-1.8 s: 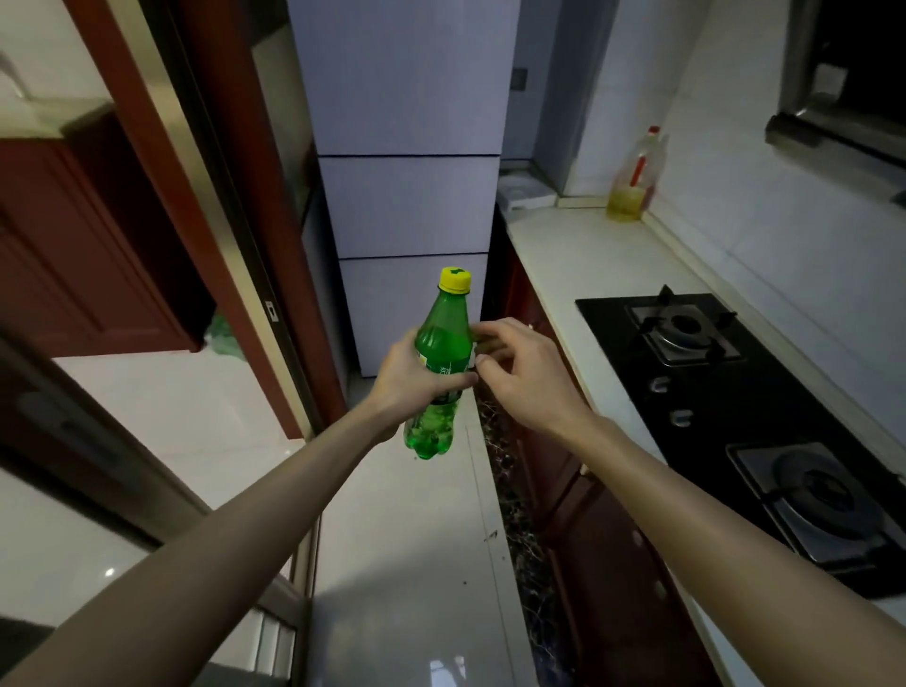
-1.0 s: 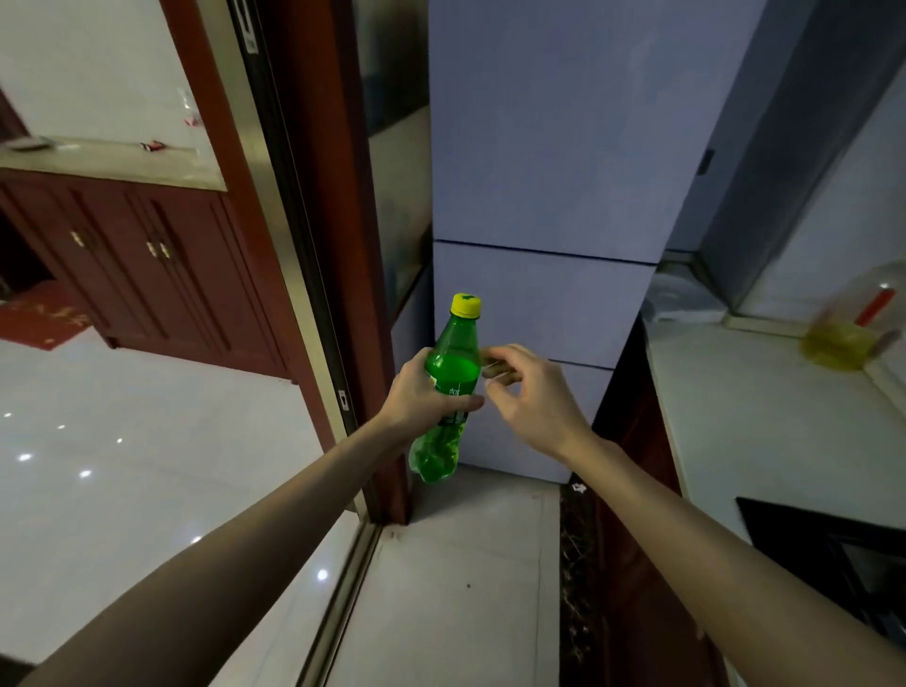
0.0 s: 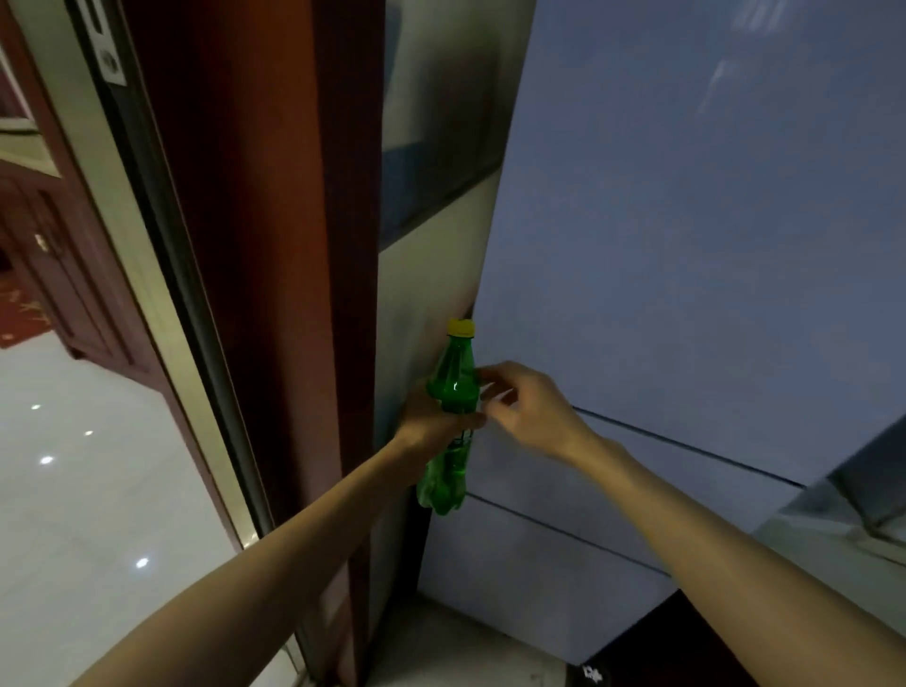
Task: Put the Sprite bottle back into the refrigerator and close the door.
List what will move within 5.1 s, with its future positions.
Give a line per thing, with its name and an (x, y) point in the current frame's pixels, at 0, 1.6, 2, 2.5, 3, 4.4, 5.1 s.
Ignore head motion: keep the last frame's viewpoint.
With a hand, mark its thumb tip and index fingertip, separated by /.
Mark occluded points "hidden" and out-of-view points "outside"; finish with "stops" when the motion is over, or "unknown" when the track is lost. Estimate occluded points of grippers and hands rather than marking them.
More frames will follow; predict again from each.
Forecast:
green Sprite bottle with yellow cap: (452, 415) (428, 460) (398, 566) (545, 676) outside outside outside
upper refrigerator door: (694, 220) (614, 271) (763, 325) outside outside outside outside
left hand: (485, 421)/(474, 390) (465, 456)/(419, 439) (437, 585)/(395, 528) outside/(553, 633) outside outside outside
right hand: (479, 396)/(471, 371) (446, 382)/(445, 367) (514, 574)/(514, 554) outside outside outside outside

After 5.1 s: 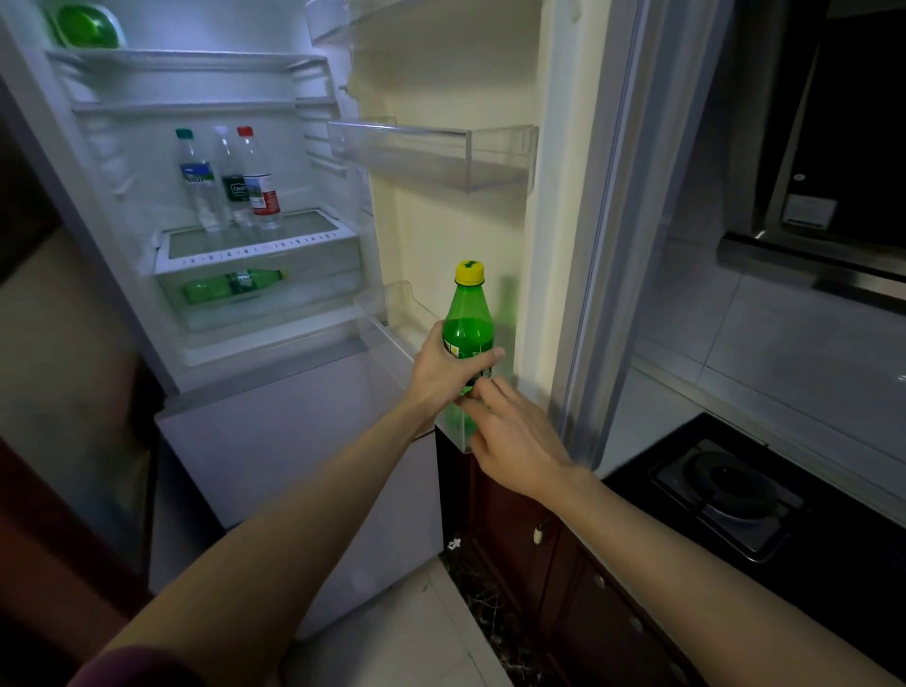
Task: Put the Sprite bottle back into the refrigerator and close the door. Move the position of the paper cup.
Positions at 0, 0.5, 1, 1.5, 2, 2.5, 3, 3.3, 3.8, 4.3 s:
green Sprite bottle with yellow cap: (469, 351) (451, 354) (435, 356) (435, 356) hidden hidden hidden hidden hidden hidden
upper refrigerator door: (488, 205) (480, 206) (496, 224) (349, 246) (266, 215) (225, 204) (246, 204) (249, 197) (224, 236) (224, 236)
left hand: (505, 352)/(472, 334) (465, 375)/(431, 337) (408, 431)/(403, 408) (285, 455)/(274, 435) (201, 477)/(198, 456) (154, 429)/(147, 405) (165, 391)/(141, 381) (186, 376)/(159, 361) (299, 409)/(307, 397) (588, 520)/(592, 527)
right hand: (479, 430)/(458, 394) (573, 317)/(563, 295) (592, 299)/(629, 234) (366, 321)/(370, 263) (111, 319)/(101, 263) (188, 324)/(154, 288) (204, 319)/(172, 293) (199, 324)/(157, 284) (350, 387)/(356, 377) (671, 558)/(684, 550)

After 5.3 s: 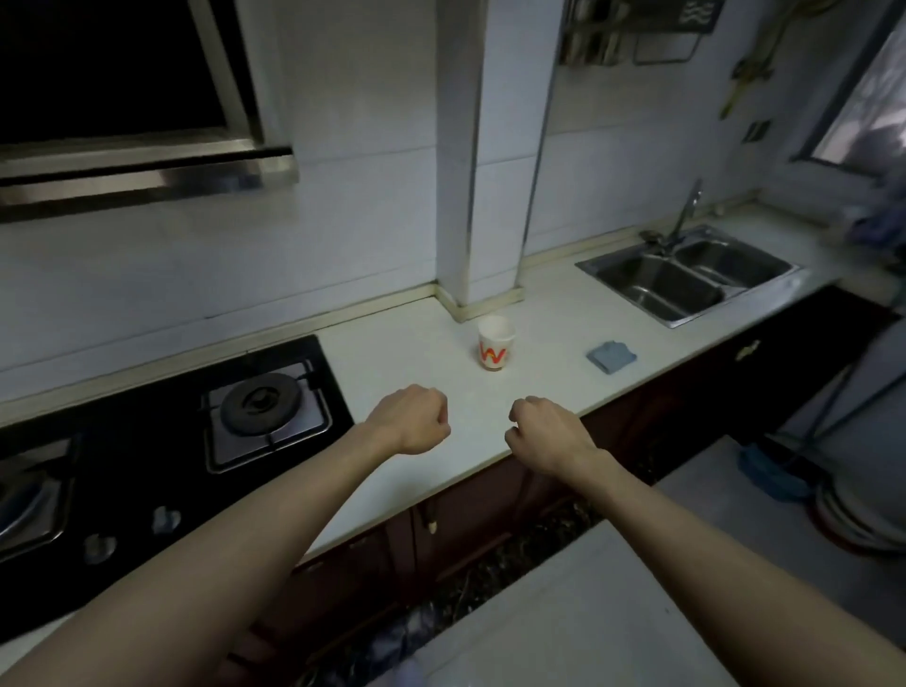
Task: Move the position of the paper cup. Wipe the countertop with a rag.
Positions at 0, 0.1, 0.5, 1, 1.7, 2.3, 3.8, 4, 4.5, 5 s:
white and red paper cup: (494, 344) (494, 344) (494, 344) (494, 344) (448, 322) (385, 301) stops
blue folded rag: (612, 357) (612, 357) (612, 357) (612, 357) hidden hidden (609, 354) (612, 356) (617, 366) (659, 353)
left hand: (439, 419)/(439, 421) (448, 405)/(447, 409) (455, 369)/(450, 373) (466, 348)/(461, 354) (441, 315)/(439, 314) (388, 303)/(385, 294) (625, 378)/(612, 373) (637, 387)/(617, 377) (637, 405)/(613, 381) (656, 384)/(632, 369)
right hand: (518, 423)/(520, 416) (528, 410)/(530, 406) (539, 362)/(543, 363) (511, 335)/(512, 319) (451, 323)/(437, 290) (386, 308)/(381, 277) (623, 365)/(603, 347) (625, 376)/(603, 354) (634, 406)/(616, 371) (670, 388)/(653, 353)

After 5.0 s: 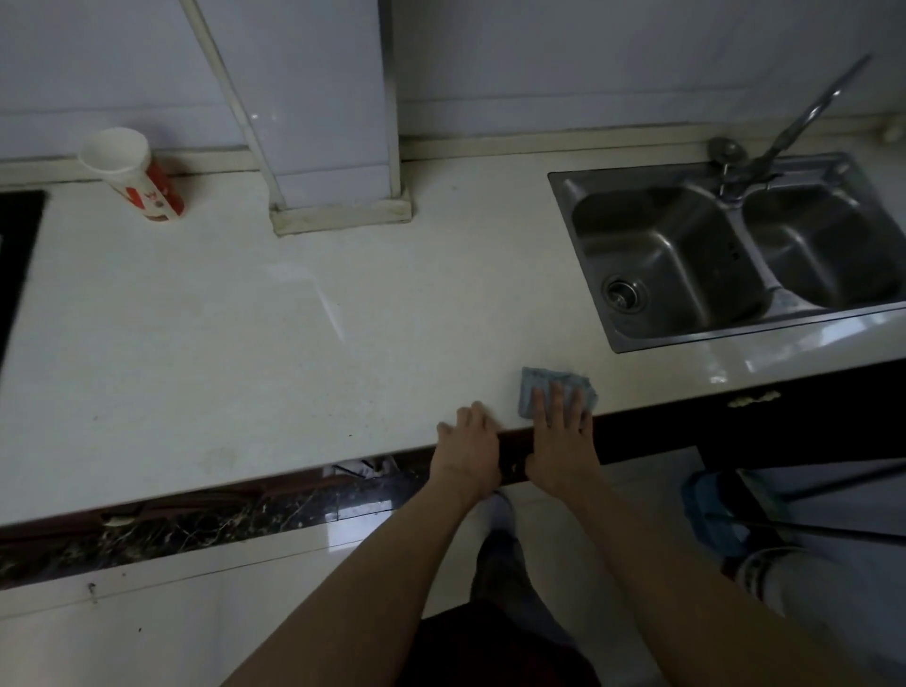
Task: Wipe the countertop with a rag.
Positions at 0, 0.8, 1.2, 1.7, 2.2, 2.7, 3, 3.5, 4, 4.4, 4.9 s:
blue folded rag: (556, 394) (559, 247) (534, 164) (492, 157) (480, 231) (512, 370) (462, 378) (458, 270) (432, 160) (431, 164) (398, 239)
left hand: (489, 461)/(481, 414) (533, 351)/(518, 323) (525, 348)/(514, 327) (527, 347)/(516, 326) (515, 353)/(507, 318) (458, 417)/(453, 399) (438, 403)/(426, 392) (406, 334)/(403, 301) (395, 310)/(389, 279) (393, 314)/(389, 281) (348, 409)/(346, 367)
right hand: (528, 461)/(542, 393) (533, 292)/(538, 245) (510, 203)/(513, 168) (467, 199)/(471, 163) (473, 280)/(457, 232) (490, 426)/(494, 363) (434, 436)/(444, 372) (439, 320)/(444, 265) (418, 208)/(414, 167) (424, 212)/(416, 168) (381, 283)/(391, 234)

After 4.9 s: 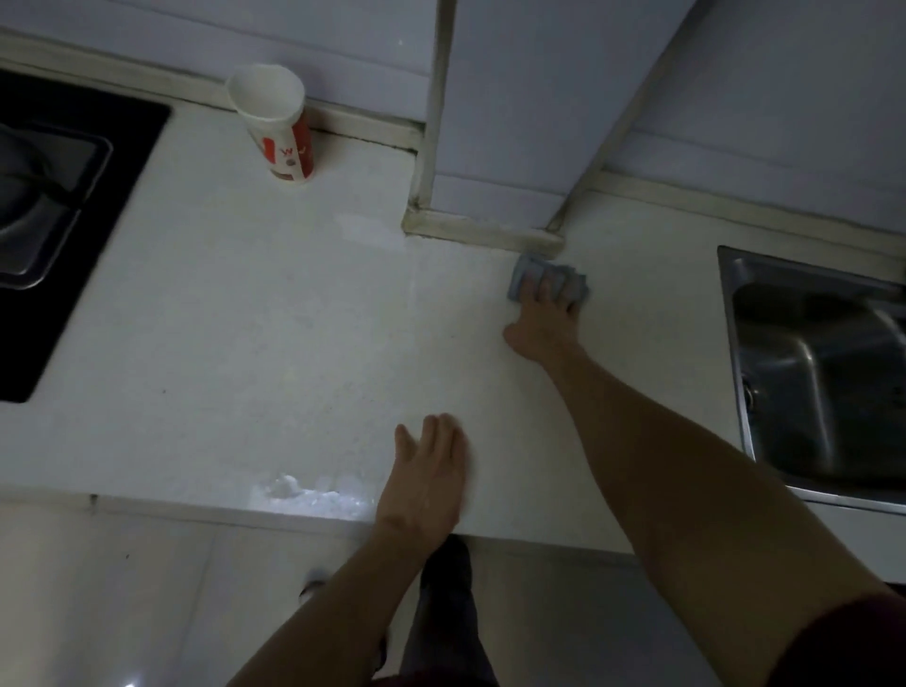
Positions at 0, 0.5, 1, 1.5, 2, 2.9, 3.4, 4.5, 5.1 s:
blue folded rag: (548, 283) (513, 315) (527, 504) (429, 497) (464, 346) (403, 262) (381, 457) (346, 258) (374, 152)
left hand: (442, 474)/(451, 420) (409, 522)/(418, 466) (392, 540)/(409, 477) (365, 542)/(363, 490) (351, 505)/(364, 469) (339, 476)/(352, 450) (269, 525)/(288, 476) (224, 449)/(255, 430) (253, 393)/(269, 358)
right hand: (507, 323)/(534, 269) (486, 368)/(496, 303) (489, 569)/(511, 491) (379, 568)/(410, 485) (435, 398)/(449, 332) (371, 320)/(380, 252) (339, 523)/(363, 443) (314, 309)/(330, 243) (346, 189)/(361, 137)

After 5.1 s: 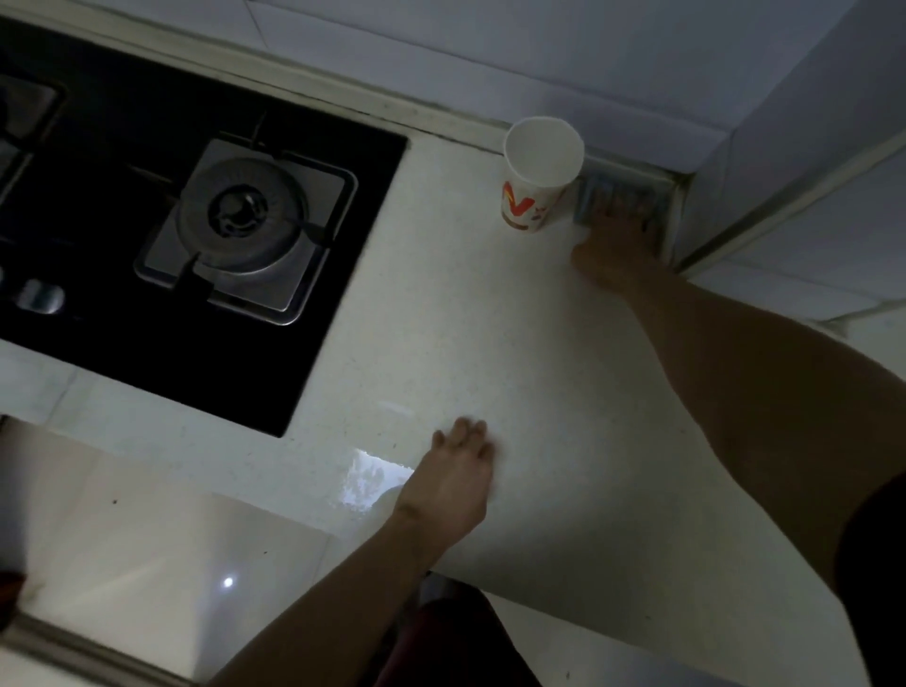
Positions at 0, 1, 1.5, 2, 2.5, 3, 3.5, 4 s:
blue folded rag: (619, 207) (484, 402) (391, 527) (436, 384) (496, 255) (423, 213) (442, 155) (389, 267)
left hand: (481, 469)/(490, 427) (350, 541)/(371, 512) (311, 559)/(326, 505) (344, 473)/(357, 420) (354, 416)/(370, 373) (353, 396)/(371, 361) (353, 401)/(373, 360) (283, 521)/(303, 472)
right hand: (578, 245)/(603, 186) (436, 457)/(468, 384) (330, 577)/(376, 510) (384, 414)/(425, 361) (438, 290)/(487, 237) (373, 248)/(409, 196) (404, 198)/(430, 139) (340, 317)/(374, 252)

